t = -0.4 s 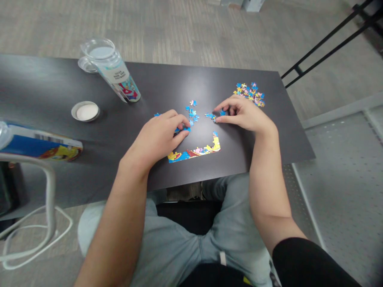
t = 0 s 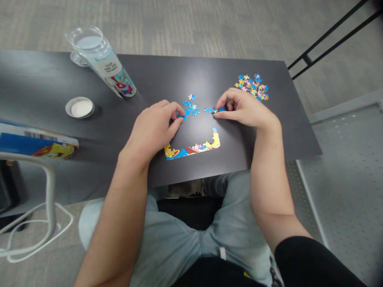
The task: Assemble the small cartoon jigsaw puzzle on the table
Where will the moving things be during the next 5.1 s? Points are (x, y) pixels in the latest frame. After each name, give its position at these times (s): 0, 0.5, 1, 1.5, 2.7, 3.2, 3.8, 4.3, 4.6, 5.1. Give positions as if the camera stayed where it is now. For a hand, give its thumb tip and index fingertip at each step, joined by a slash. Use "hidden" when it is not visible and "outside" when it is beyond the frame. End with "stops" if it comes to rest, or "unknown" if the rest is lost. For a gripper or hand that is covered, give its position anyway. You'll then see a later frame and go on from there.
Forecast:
small blue edge piece: hidden hidden hidden hidden hidden (197, 108) (165, 135) stops
blue corner puzzle piece: (155, 113) (155, 113) (150, 110) (150, 111) (167, 111) stops
pale blue and white puzzle piece: (164, 124) (164, 124) (164, 124) (164, 124) (173, 117) stops
blue, pink and yellow puzzle piece: (215, 111) (220, 100) (212, 103) stops
left hand: (180, 120)/(183, 120) (174, 120)/(170, 112) (150, 114)/(152, 107) (151, 115)/(152, 110) (167, 117)/(169, 110) (159, 114)/(157, 110) (170, 149)/(158, 135) (171, 149)/(159, 135) (171, 149)/(158, 135) (168, 137)/(160, 131)
right hand: (211, 119)/(217, 112) (215, 102)/(226, 100) (217, 116)/(226, 108) (209, 118)/(217, 112) (198, 110)/(194, 107) (199, 111)/(199, 106) (163, 139)/(165, 132) (167, 137)/(167, 134) (167, 136)/(166, 132) (216, 99)/(218, 94)

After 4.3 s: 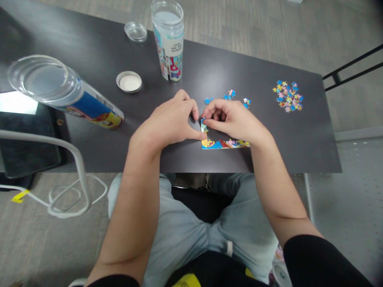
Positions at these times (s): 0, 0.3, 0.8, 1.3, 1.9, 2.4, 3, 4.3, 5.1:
left hand: (200, 138)/(193, 122) (201, 138)/(194, 122) (201, 126)/(194, 119) (200, 119)/(194, 114) (198, 116)/(194, 114) (198, 108)/(205, 94) (200, 106)/(203, 103) (196, 104)/(197, 99) (196, 107)/(198, 103)
right hand: (203, 126)/(203, 122) (202, 125)/(202, 120) (254, 98)/(257, 93) (244, 102)/(245, 99) (232, 113)/(232, 105) (231, 106)/(227, 103) (221, 111)/(212, 104) (246, 95)/(244, 90) (238, 99)/(238, 93)

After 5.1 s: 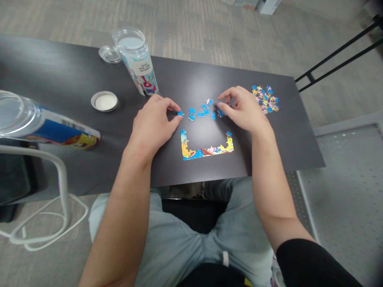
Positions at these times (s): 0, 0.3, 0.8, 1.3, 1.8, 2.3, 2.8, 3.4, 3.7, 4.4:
blue corner puzzle piece: (181, 114) (183, 120) (184, 128) stops
pale blue and white puzzle piece: (191, 117) (191, 117) (191, 117) (191, 117) (193, 118) (196, 122) (198, 124) (196, 124) (195, 126) (198, 127)
left hand: (177, 118)/(179, 114) (180, 120)/(180, 118) (182, 126)/(182, 126) (180, 128)/(183, 128) (185, 135)/(182, 126) stops
right hand: (218, 107)/(217, 102) (219, 107)/(216, 103) (217, 109)/(215, 104) (216, 110)/(214, 105) (197, 123)/(190, 118) (198, 126)/(193, 124) (199, 125)/(193, 126) (197, 129)/(195, 121) (197, 129)/(202, 126) (199, 131)/(197, 124)

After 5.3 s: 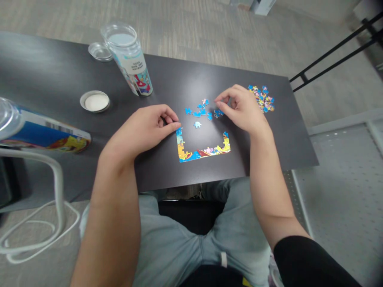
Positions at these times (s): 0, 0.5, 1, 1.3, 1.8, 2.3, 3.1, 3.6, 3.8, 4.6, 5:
blue edge puzzle piece: (203, 112) (203, 112) (203, 112) (203, 109) (194, 124) (184, 131) (184, 130) (183, 130) (183, 129) (186, 124) (184, 127)
right hand: (218, 105)/(214, 105) (218, 110)/(210, 106) (210, 107)/(203, 105) (204, 112)/(207, 108) (194, 120)/(195, 118) (185, 130)/(186, 129) (187, 127)/(186, 127) (187, 133)/(186, 128) (187, 134)/(186, 129) (192, 128)/(189, 123) (189, 130)/(185, 120)

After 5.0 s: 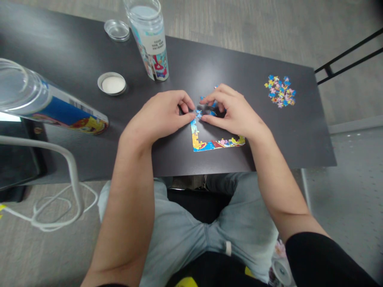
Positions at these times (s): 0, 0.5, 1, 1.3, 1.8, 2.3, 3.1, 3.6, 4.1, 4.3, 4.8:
bright blue puzzle piece: hidden hidden hidden hidden hidden (232, 103) (228, 108) (234, 107) (228, 113) stops
right hand: (203, 119)/(199, 108) (200, 122)/(200, 114) (199, 123)/(200, 116) (200, 122)/(200, 116) (204, 110)/(201, 108) (243, 90)/(244, 91) (222, 109)/(230, 106) (228, 106)/(235, 101) (237, 101)/(240, 97) (239, 104)/(240, 98) (213, 116)/(213, 112)

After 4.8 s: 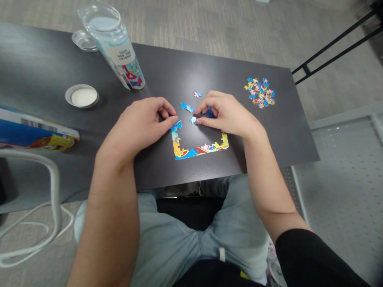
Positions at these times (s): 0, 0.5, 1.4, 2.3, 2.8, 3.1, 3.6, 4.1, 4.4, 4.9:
blue edge puzzle piece: hidden hidden (219, 109) (220, 107) (218, 108) (194, 118) (184, 125) stops
right hand: (196, 122)/(195, 119) (194, 126)/(192, 123) (221, 110)/(218, 109) (220, 112)/(221, 107) (214, 113)/(222, 108) (191, 118)/(197, 115) (187, 124)/(185, 122) (184, 126)/(186, 125) (181, 124)/(184, 124) (177, 118)/(185, 117)

